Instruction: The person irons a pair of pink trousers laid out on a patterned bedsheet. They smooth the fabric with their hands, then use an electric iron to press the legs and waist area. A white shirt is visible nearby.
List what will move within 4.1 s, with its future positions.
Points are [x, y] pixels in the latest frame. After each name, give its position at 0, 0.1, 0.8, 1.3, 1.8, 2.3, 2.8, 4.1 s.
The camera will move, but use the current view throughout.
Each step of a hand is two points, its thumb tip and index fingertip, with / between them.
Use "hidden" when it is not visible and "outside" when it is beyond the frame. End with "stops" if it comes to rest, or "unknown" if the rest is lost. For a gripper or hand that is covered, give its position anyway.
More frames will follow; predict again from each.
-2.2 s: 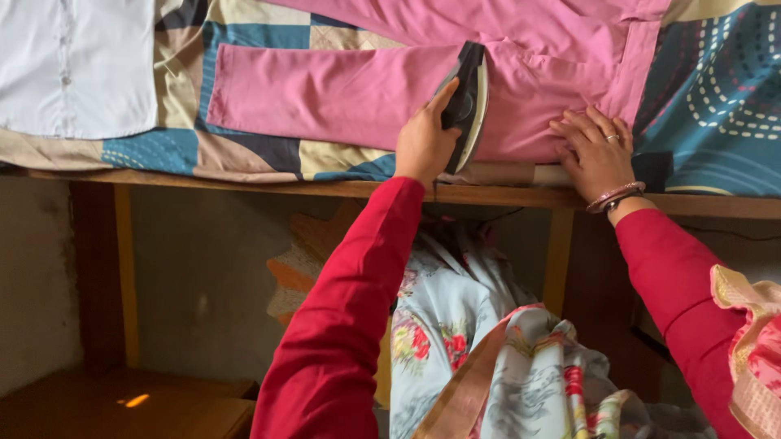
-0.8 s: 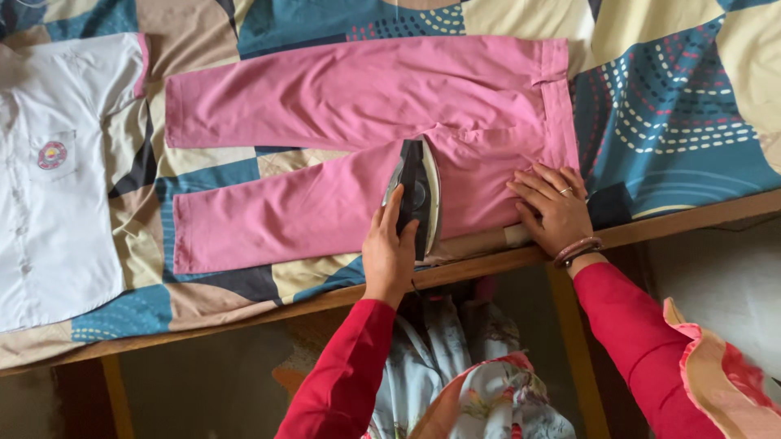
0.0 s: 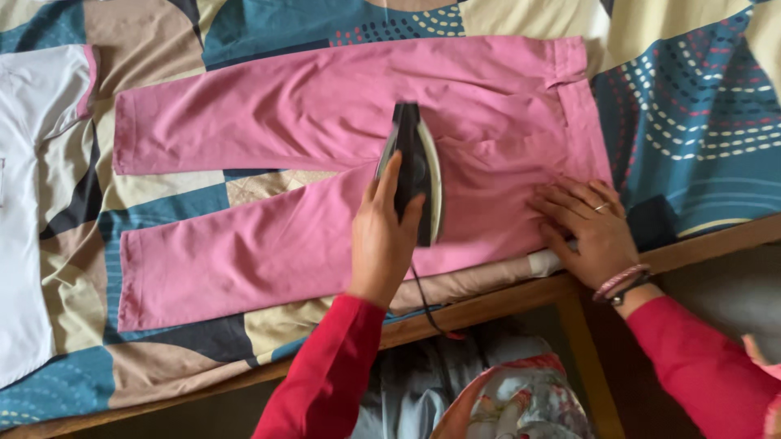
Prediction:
black electric iron: [414, 174] [411, 170] [408, 210] [401, 195] [405, 198] [398, 213] [414, 223] [455, 201]
left hand: [421, 196]/[395, 147] [420, 197]/[393, 146] [401, 222]/[389, 179] [399, 209]/[376, 171] [403, 206]/[385, 173] [402, 228]/[377, 182] [422, 239]/[392, 184] [476, 207]/[449, 159]
right hand: [541, 228]/[531, 200] [542, 227]/[533, 200] [479, 221]/[474, 175] [533, 161]/[524, 152] [512, 171]/[515, 157] [509, 167]/[505, 160] [528, 146]/[518, 130] [547, 180]/[542, 165]

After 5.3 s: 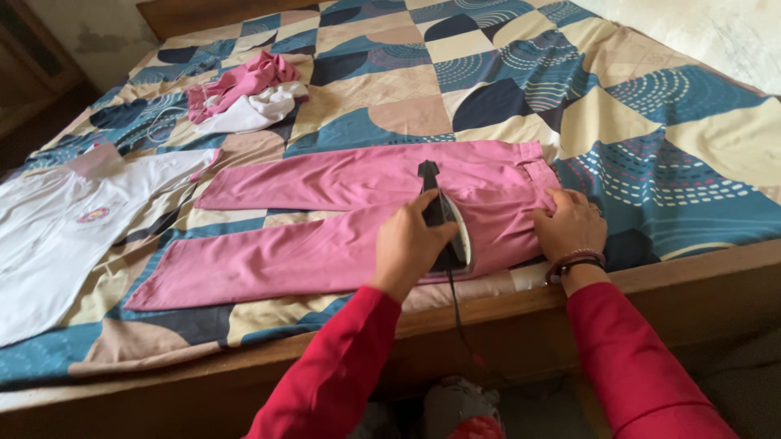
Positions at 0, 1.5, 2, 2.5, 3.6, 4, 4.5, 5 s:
black electric iron: [442, 226] [480, 201] [501, 196] [507, 191] [483, 212] [482, 207] [470, 213] [475, 212]
left hand: [455, 228]/[434, 193] [495, 203]/[475, 177] [521, 197]/[498, 171] [528, 193]/[506, 167] [495, 204]/[475, 179] [499, 209]/[467, 185] [306, 290]/[294, 279] [307, 284]/[300, 283]
right hand: [541, 209]/[551, 190] [555, 206]/[562, 187] [570, 201]/[567, 186] [579, 198]/[593, 184] [573, 197]/[574, 187] [570, 184]/[575, 175] [496, 171]/[506, 154] [477, 188]/[490, 186]

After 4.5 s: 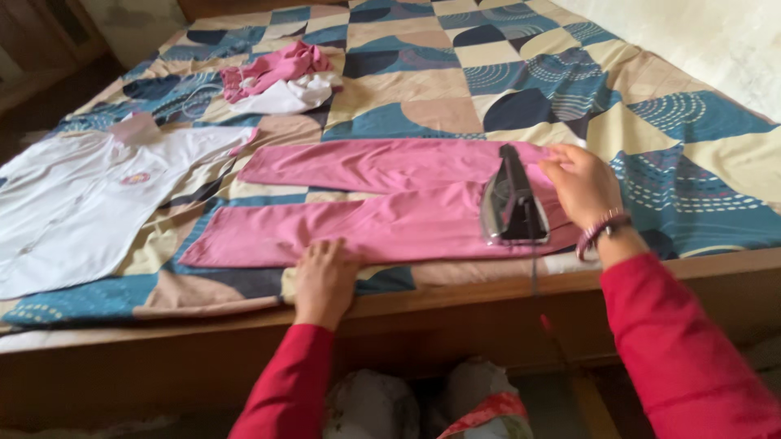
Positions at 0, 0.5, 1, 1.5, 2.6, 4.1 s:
black electric iron: [512, 201] [513, 203] [504, 197] [500, 198] [493, 204] [463, 216]
right hand: [544, 163]/[552, 149] [517, 181]/[527, 181] [507, 173]/[513, 174] [505, 173]/[506, 169] [492, 176]/[486, 164] [467, 193]/[455, 181]

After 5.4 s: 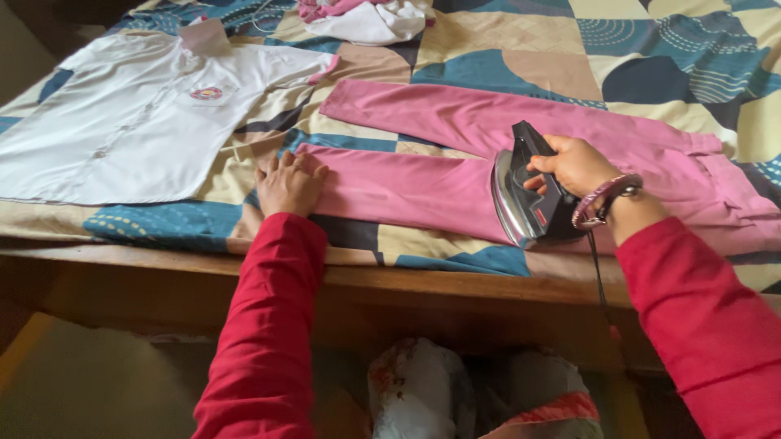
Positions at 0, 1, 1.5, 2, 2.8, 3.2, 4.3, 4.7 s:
black electric iron: [531, 189] [538, 197] [537, 197] [523, 195] [511, 186] [506, 185] [494, 182] [494, 190]
left hand: [325, 168]/[302, 151] [571, 156]/[527, 135] [550, 171]/[529, 145] [531, 172]/[519, 155] [513, 155]/[516, 137] [503, 150]/[506, 135] [490, 150]/[489, 139] [489, 164]/[490, 138]
right hand: [536, 162]/[526, 154] [660, 229]/[656, 205] [670, 229]/[659, 212] [673, 229]/[660, 213] stops

